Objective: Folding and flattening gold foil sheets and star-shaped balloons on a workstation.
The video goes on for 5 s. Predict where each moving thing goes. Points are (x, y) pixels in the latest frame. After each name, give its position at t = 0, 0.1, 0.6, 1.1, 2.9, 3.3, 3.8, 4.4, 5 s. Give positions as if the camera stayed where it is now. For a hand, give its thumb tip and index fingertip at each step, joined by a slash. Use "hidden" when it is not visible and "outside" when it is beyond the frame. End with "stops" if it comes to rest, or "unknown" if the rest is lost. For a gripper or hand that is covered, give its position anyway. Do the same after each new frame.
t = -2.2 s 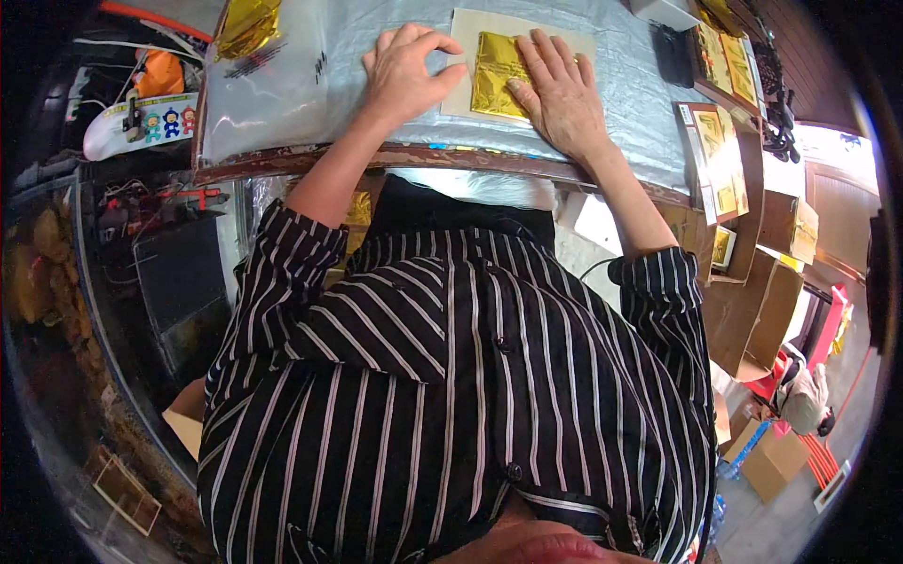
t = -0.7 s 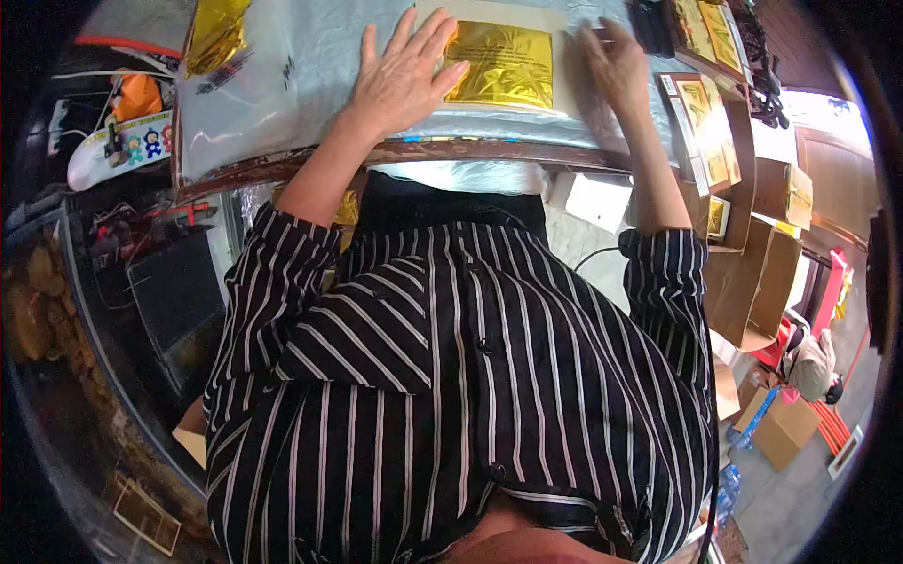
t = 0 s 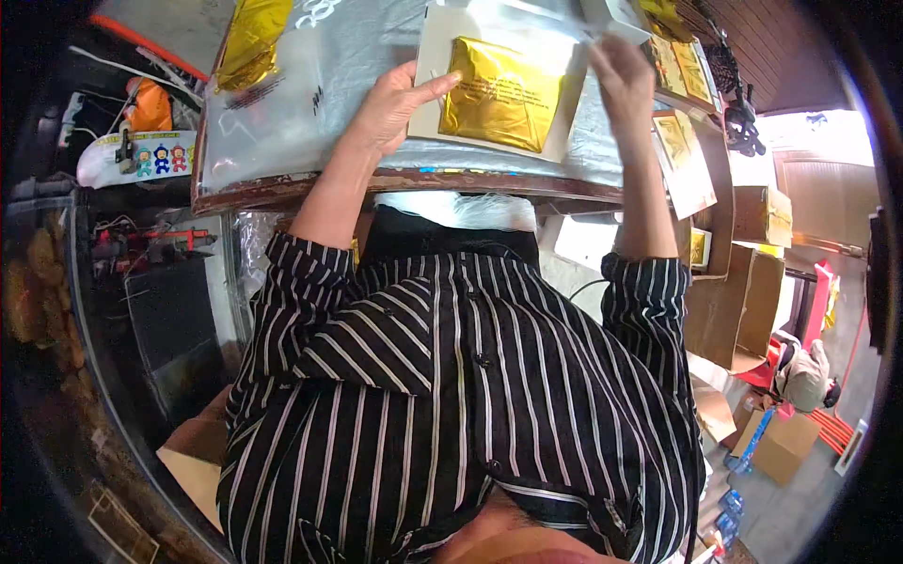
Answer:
clear packet with folded gold foil and card: (499, 93) (501, 96) (496, 104) (493, 114) (504, 113) (501, 108) (523, 111) (548, 121) (551, 137)
left hand: (451, 78)/(454, 63) (450, 77)/(455, 65) (453, 80)/(465, 74) (447, 51)/(471, 60) (475, 59)/(466, 68) (462, 22)/(472, 23) (472, 9)/(495, 19) (545, 44)/(549, 40) (540, 37)/(545, 37)
right hand: (581, 43)/(583, 34) (587, 30)/(597, 10) (535, 44)/(527, 31) (531, 79)/(517, 66) (573, 76)/(560, 90) (559, 67)/(545, 71) (595, 53)/(587, 46) (567, 43)/(565, 20) (558, 25)/(571, 18)

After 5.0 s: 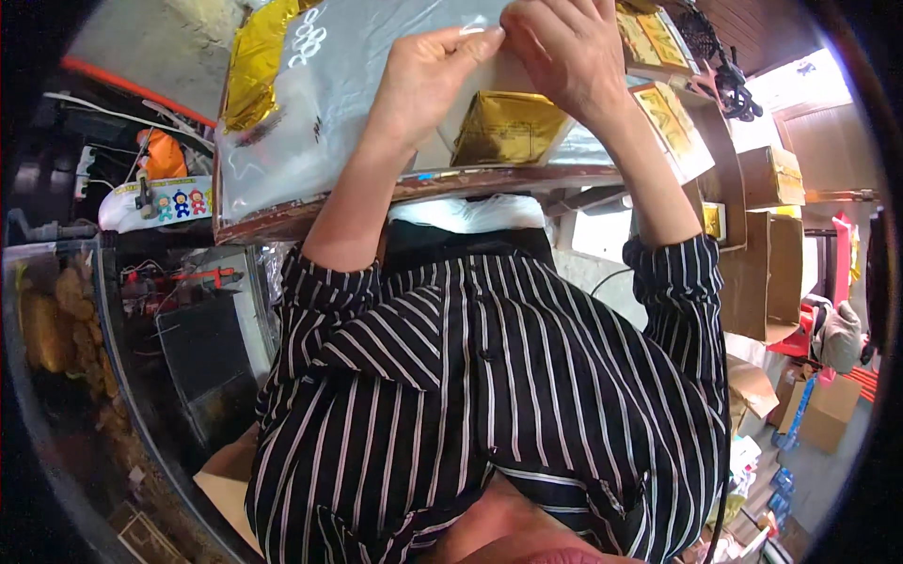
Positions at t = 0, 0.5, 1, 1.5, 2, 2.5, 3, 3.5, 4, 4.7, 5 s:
clear packet with folded gold foil and card: (505, 121) (473, 114) (457, 118) (471, 117) (476, 125) (470, 123) (470, 123) (470, 123) (477, 123) (394, 200) (325, 302)
left hand: (491, 40)/(499, 40) (393, 36)/(416, 38) (412, 59)/(421, 55) (423, 59)/(433, 52) (418, 86)/(430, 74) (401, 106)/(438, 86) (415, 106)/(429, 86) (441, 70)/(440, 65) (477, 63)/(465, 58) (298, 133)/(301, 148) (272, 332)/(275, 325)
right hand: (502, 25)/(511, 16) (764, 99)/(759, 83) (778, 218)/(792, 215) (521, 71)/(515, 54) (522, 84)/(515, 74) (525, 97)/(510, 64) (511, 115)/(506, 75) (504, 104)/(507, 70) (519, 58)/(517, 57) (499, 48)/(491, 64) (525, 112)/(508, 108)

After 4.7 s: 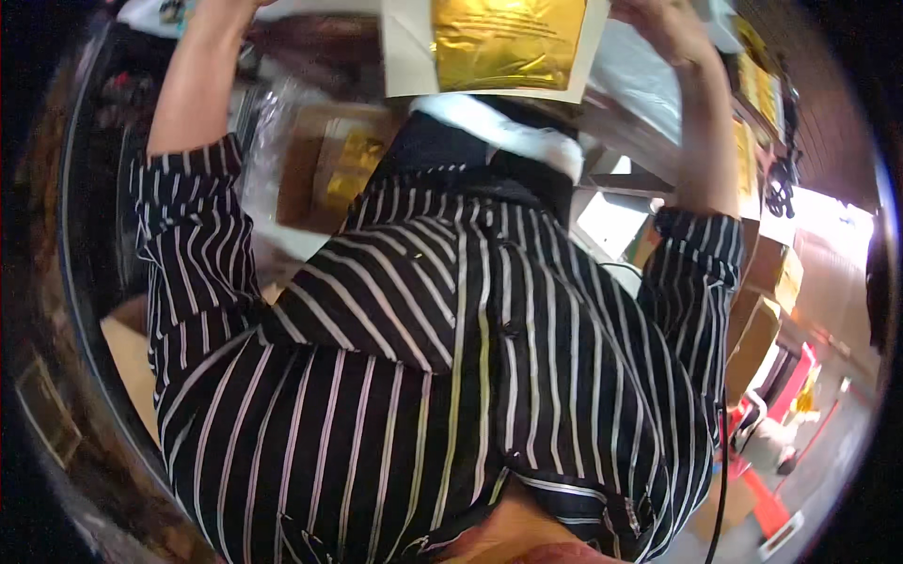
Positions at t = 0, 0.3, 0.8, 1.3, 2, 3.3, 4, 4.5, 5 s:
clear packet with folded gold foil and card: (501, 34) (304, 172) (349, 188) hidden hidden hidden hidden hidden hidden
left hand: outside (234, 185)/(240, 179) (353, 222)/(350, 217) (472, 122)/(503, 121) outside unknown
right hand: outside (641, 58)/(618, 48) (631, 136)/(620, 127) (549, 178)/(540, 159) (727, 129)/(693, 86) outside outside outside (635, 28)/outside

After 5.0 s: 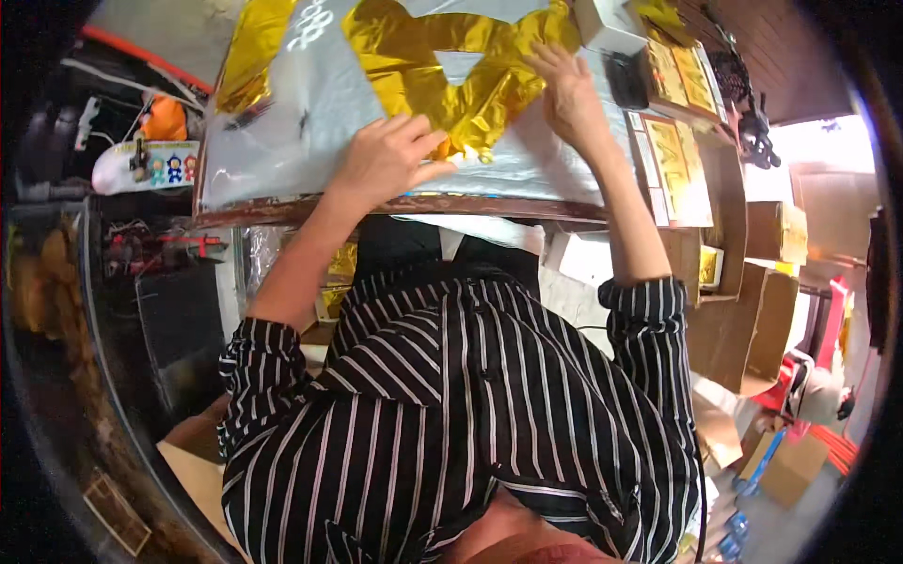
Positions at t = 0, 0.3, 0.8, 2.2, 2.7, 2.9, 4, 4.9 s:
gold foil letter A balloon: (454, 78) (443, 78) (410, 68) stops
gold foil letter L balloon: (254, 49) (254, 49) (254, 49) (242, 66) (252, 73) (251, 69) (255, 62) (267, 37)
left hand: (443, 166)/(439, 142) (425, 172)/(419, 158) (242, 88)/(242, 80) (229, 58)/(226, 53) (247, 95)/(247, 87) (247, 79)/(248, 78) (260, 63)/(261, 68) outside
right hand: (542, 83)/(522, 54) (463, 118)/(469, 78) (451, 123)/(461, 82) (264, 67)/(271, 68) (258, 82)/(265, 79) (257, 81)/(265, 75) (260, 74)/(275, 64) outside

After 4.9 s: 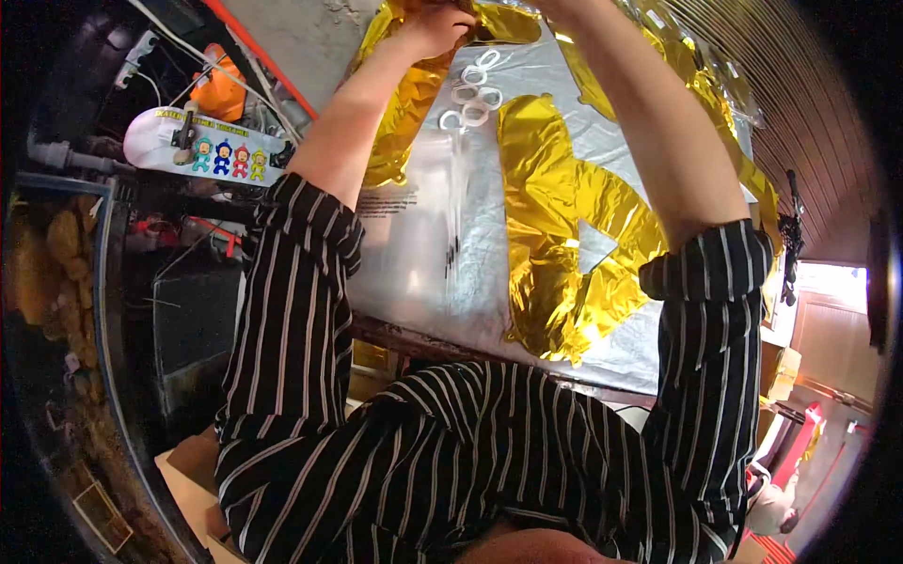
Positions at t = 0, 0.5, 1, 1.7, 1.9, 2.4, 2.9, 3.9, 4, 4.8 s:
gold foil leaf-shaped balloon: hidden hidden hidden (631, 224) (618, 220) (598, 243) (607, 253) (620, 241) (620, 242) (611, 231)
gold foil letter L balloon: (409, 92) (387, 202) stops
left hand: (459, 28)/(464, 19) (444, 41)/(436, 16) (605, 208)/(610, 166) (574, 123)/(572, 109) (574, 123)/(561, 106) (567, 133)/(558, 102) (580, 218)/(573, 165) (578, 270)/(566, 256) (574, 266)/(563, 250) (579, 256)/(561, 192)

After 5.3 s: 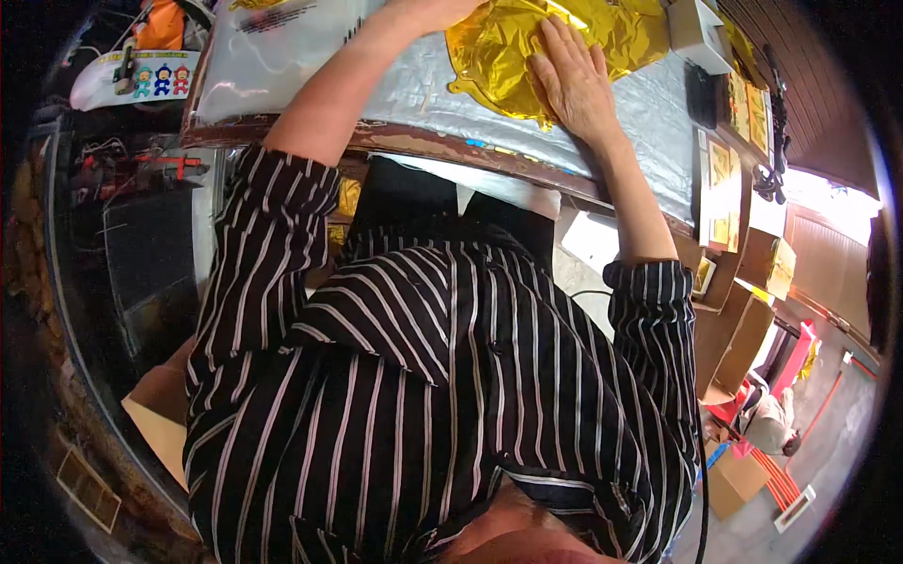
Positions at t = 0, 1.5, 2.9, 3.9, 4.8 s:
left hand: outside (479, 2)/outside (496, 10)/outside (493, 19)/outside (494, 9)/outside
right hand: (531, 59)/(544, 22) (530, 69)/(542, 31) (547, 73)/(560, 34) (546, 64)/(556, 28) (549, 58)/(560, 24)

